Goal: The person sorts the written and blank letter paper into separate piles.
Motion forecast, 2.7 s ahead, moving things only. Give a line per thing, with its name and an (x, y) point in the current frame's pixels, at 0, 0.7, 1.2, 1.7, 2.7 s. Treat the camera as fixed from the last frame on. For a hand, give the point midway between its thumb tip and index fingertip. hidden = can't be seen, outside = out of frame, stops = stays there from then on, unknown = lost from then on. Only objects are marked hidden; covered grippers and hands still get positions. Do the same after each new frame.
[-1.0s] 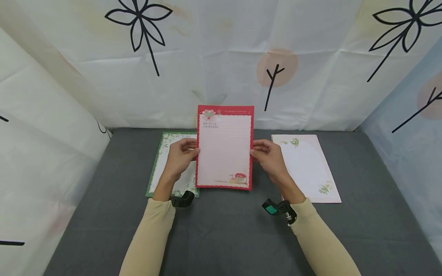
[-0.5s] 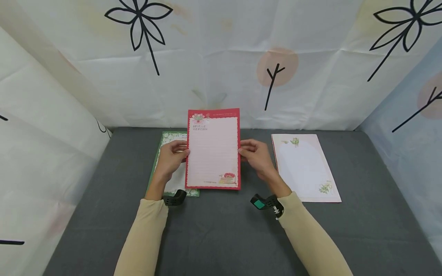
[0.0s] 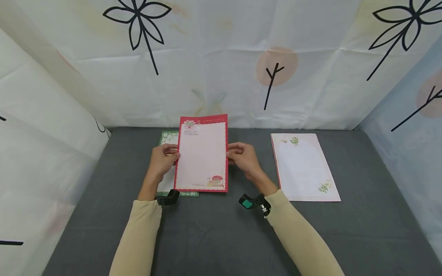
red-bordered letter paper: (202, 153) (194, 160) (190, 161) (183, 162) (179, 162)
left hand: (177, 151) (172, 156) (169, 156) (161, 156) (158, 160)
right hand: (226, 150) (216, 154) (212, 156) (205, 157) (198, 159)

